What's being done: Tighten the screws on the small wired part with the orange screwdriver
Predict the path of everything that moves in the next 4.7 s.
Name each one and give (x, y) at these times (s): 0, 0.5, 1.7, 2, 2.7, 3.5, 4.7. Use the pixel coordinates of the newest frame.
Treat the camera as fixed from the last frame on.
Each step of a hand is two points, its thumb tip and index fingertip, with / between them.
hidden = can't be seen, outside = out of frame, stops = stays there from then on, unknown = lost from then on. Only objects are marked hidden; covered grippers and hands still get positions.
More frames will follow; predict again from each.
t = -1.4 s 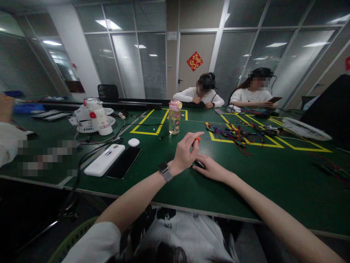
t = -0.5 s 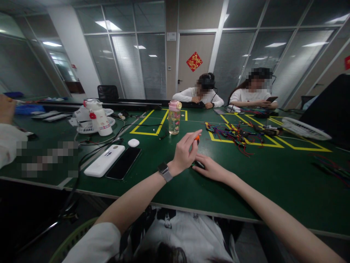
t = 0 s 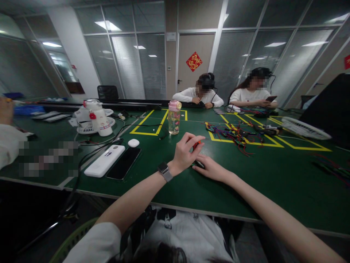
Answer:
left hand: (202, 144)/(204, 138) (198, 143)/(204, 136) (195, 141)/(203, 134) (198, 140)/(202, 134) stops

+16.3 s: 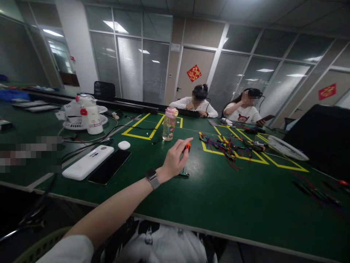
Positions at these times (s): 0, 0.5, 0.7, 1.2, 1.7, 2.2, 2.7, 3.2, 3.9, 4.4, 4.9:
orange and black screwdriver: (185, 152) (185, 152) (185, 152) (184, 150) (185, 154) (186, 155) (190, 158) (186, 153) (188, 155) (187, 154) (186, 153)
left hand: (187, 149)/(193, 139) (187, 149)/(193, 139) (187, 149)/(193, 138) (187, 148)/(193, 140) (189, 152)/(194, 144) (184, 157)/(191, 146) (190, 157)/(197, 148) (187, 152)/(194, 144) (190, 155)/(198, 144) (187, 151)/(196, 144) (188, 152)/(194, 143)

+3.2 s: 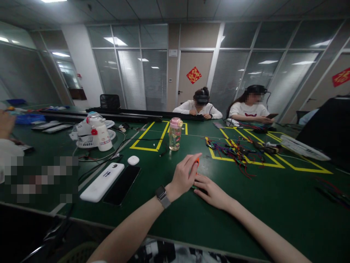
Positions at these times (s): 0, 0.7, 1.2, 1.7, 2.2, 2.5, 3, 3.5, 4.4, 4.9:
left hand: (196, 164)/(202, 155) (199, 167)/(207, 156) (197, 164)/(204, 155) (197, 164)/(203, 155) (202, 166)/(203, 158) stops

